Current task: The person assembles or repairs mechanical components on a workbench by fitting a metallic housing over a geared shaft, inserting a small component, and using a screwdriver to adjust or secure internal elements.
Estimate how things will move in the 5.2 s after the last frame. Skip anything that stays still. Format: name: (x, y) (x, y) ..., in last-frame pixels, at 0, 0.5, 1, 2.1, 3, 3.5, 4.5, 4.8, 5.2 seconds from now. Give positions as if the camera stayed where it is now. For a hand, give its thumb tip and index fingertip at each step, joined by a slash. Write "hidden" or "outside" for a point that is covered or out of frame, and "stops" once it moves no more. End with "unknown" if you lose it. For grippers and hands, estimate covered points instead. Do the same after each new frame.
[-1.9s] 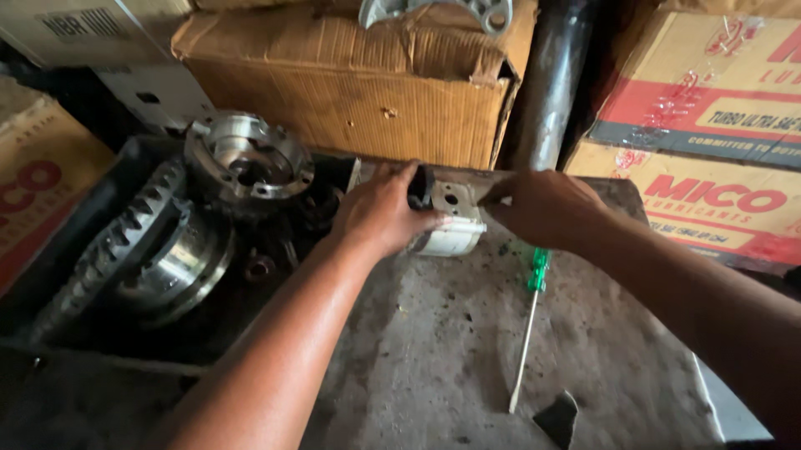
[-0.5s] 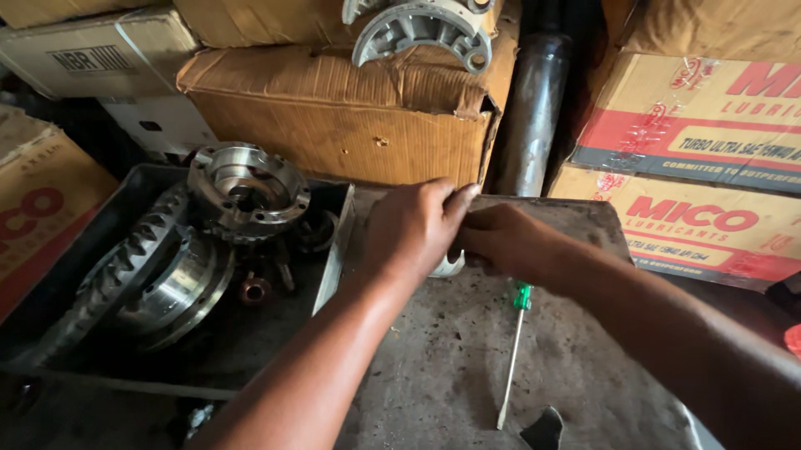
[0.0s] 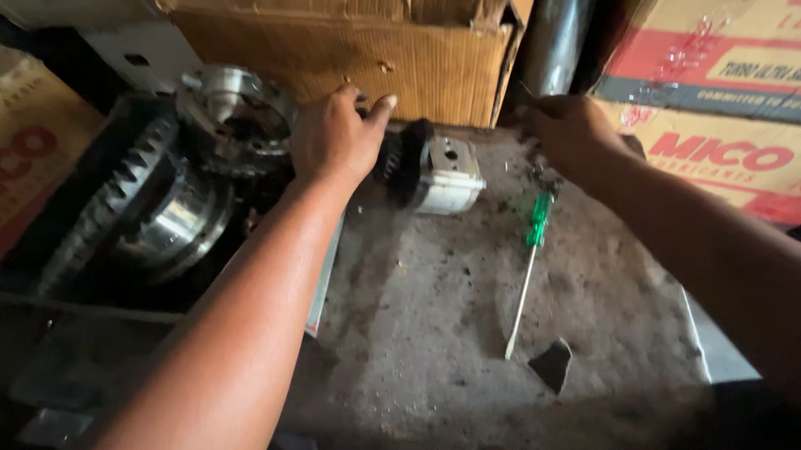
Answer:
silver gear pump with dark flange: (432, 171) (441, 170) (449, 143) (439, 158) (431, 165) (429, 162) (433, 157) (431, 165) (425, 166)
flat dark metal scraper blade: (526, 100) (483, 152) (511, 142) (465, 168) (456, 174) (444, 169) (440, 177) (448, 157) (436, 164)
left hand: (398, 98)/(366, 100) (428, 137)/(368, 130) (445, 209)/(410, 119) (440, 217)/(401, 127) (434, 220)/(401, 123) (434, 219)/(399, 125) (431, 233)/(402, 123) (430, 230)/(396, 127) (433, 231)/(401, 145)
right hand: (529, 112)/(517, 119) (480, 134)/(459, 146) (510, 129)/(494, 144) (491, 178)/(486, 161) (471, 178)/(447, 165) (454, 177)/(437, 168) (453, 202)/(428, 179) (459, 163)/(463, 156) (438, 169)/(438, 161)

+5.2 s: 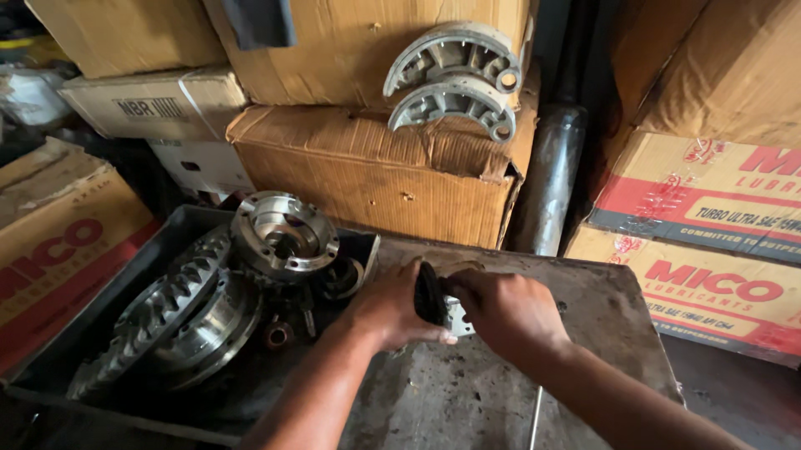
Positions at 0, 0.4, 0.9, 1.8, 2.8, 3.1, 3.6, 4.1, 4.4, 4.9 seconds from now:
flat dark metal scraper blade: (451, 286) (463, 294) (458, 317) (450, 356) (534, 322) (451, 354) (539, 217) (514, 195) (519, 199) (495, 272)
left hand: (446, 346)/(418, 262) (442, 344)/(416, 256) stops
right hand: (453, 292)/(452, 282) (473, 304)/(471, 295) (472, 301)/(476, 307) (453, 337)/(468, 333) (519, 319)/(535, 307) (469, 336)/(475, 347) (565, 237)/(561, 249) (541, 242)/(544, 238) (545, 248)/(557, 251) (528, 280)/(520, 273)

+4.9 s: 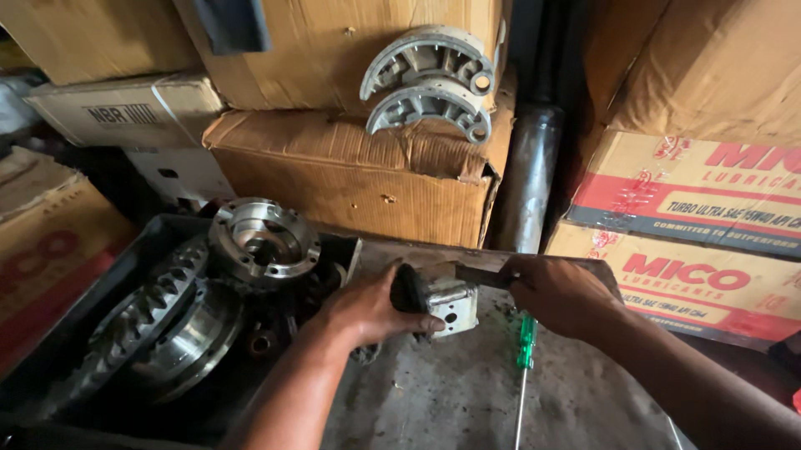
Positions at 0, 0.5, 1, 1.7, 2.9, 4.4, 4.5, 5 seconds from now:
flat dark metal scraper blade: (481, 276) (485, 271) (489, 278) (485, 292) (484, 292) (470, 298) (461, 298) (469, 298)
left hand: (435, 338)/(401, 260) (450, 330)/(409, 253) (447, 329)/(406, 256) (437, 328)/(413, 249) (435, 330)/(413, 250) (437, 336)/(415, 248) (435, 335)/(416, 248) (436, 344)/(414, 251)
right hand: (513, 283)/(506, 275) (491, 282)/(485, 266) (494, 287)/(487, 274) (509, 293)/(495, 286) (503, 284)/(491, 280) (502, 301)/(501, 298) (501, 306)/(497, 301) (487, 307)/(478, 300)

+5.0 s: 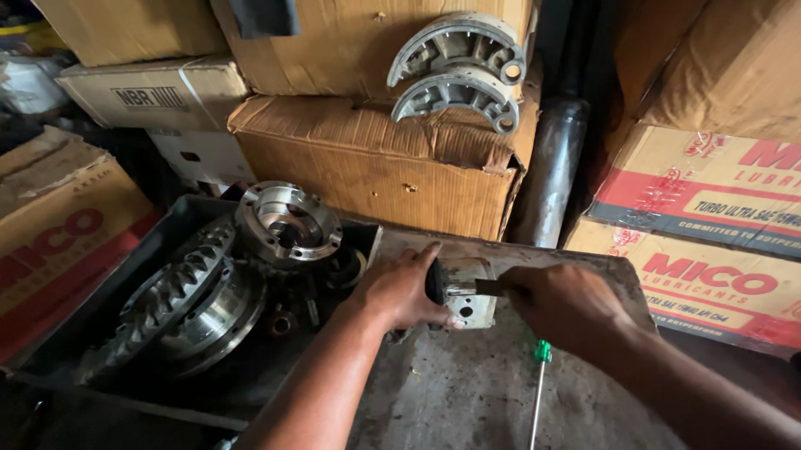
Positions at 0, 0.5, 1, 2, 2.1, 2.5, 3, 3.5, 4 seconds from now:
silver gear pump with dark flange: (461, 294) (457, 295) (463, 294) (456, 293) (455, 289) (455, 290) (462, 293) (444, 294) (445, 293)
flat dark metal scraper blade: (483, 288) (464, 278) (479, 285) (462, 289) (461, 298) (459, 295) (468, 269) (449, 282) (452, 284)
right hand: (501, 297)/(492, 290) (485, 281)/(488, 282) (496, 296)/(489, 284) (475, 303)/(476, 301) (463, 300)/(462, 304) (471, 298)/(475, 298) (473, 277)/(464, 265) (459, 293)/(464, 294) (458, 288)/(459, 293)

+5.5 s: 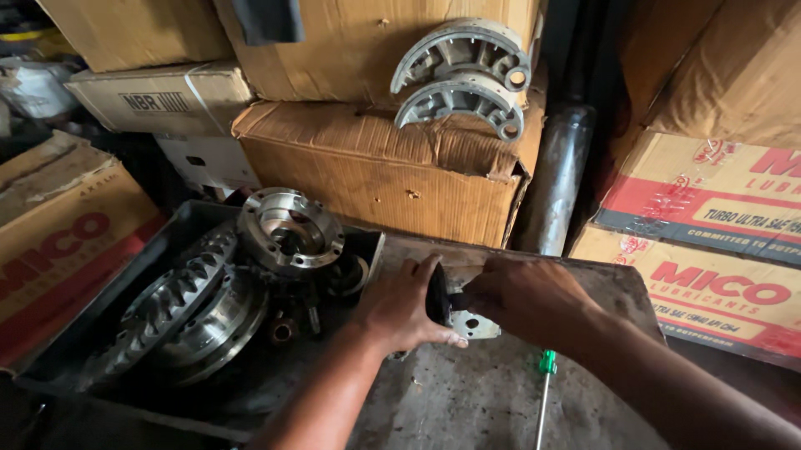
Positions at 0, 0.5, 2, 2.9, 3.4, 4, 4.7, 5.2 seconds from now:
silver gear pump with dark flange: (461, 306) (457, 303) (465, 304) (470, 309) (472, 300) (475, 318) (483, 325) (483, 325)
flat dark metal scraper blade: (459, 301) (464, 300) (483, 297) (473, 299) (522, 281) (510, 270) (540, 244) (546, 244)
left hand: (459, 348)/(430, 248) (455, 345)/(432, 249) (453, 345)/(430, 248) (461, 345)/(435, 248) (463, 345)/(438, 245) (473, 293)/(461, 249) (507, 232)/(494, 249) (513, 277)/(490, 202)
right hand: (476, 306)/(471, 295) (467, 312)/(472, 302) (493, 302)/(479, 294) (494, 301)/(479, 290) (525, 288)/(527, 281) (520, 276)/(513, 267) (557, 244)/(555, 248) (572, 248)/(572, 242)

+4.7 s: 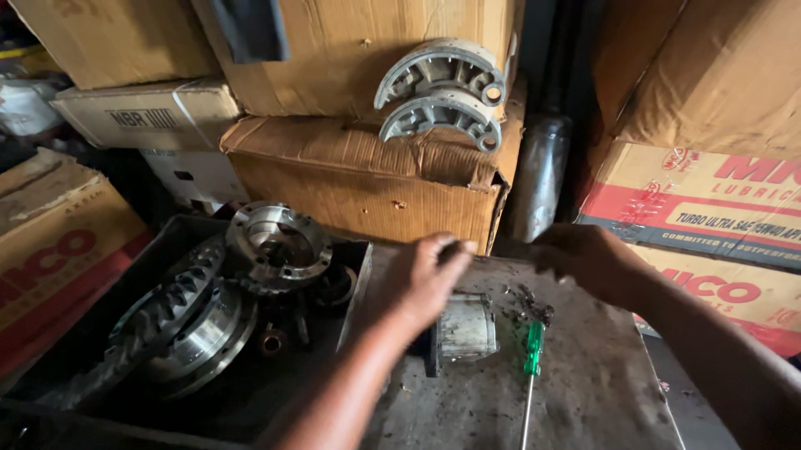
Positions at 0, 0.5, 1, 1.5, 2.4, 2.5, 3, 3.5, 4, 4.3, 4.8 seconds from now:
flat dark metal scraper blade: (521, 252) (527, 253) (462, 298) (453, 297) (454, 298) (463, 307) (459, 300) (456, 292) (454, 294) (452, 293) (492, 268)
left hand: (486, 242)/(475, 258) (493, 285)/(470, 214) (440, 353)/(415, 280) (442, 362)/(421, 284) (443, 361)/(421, 273) (442, 362)/(420, 273) (444, 361)/(422, 276) (441, 357)/(426, 271) (439, 350)/(425, 273) (440, 354)/(428, 274) (448, 356)/(440, 266)
right hand: (536, 253)/(535, 256) (551, 256)/(552, 251) (472, 305)/(466, 293) (455, 302)/(461, 294) (459, 311)/(459, 295) (458, 312)/(456, 297) (458, 309)/(457, 295) (468, 309)/(461, 291) (468, 315)/(451, 290) (464, 309)/(453, 289) (496, 288)/(486, 270)

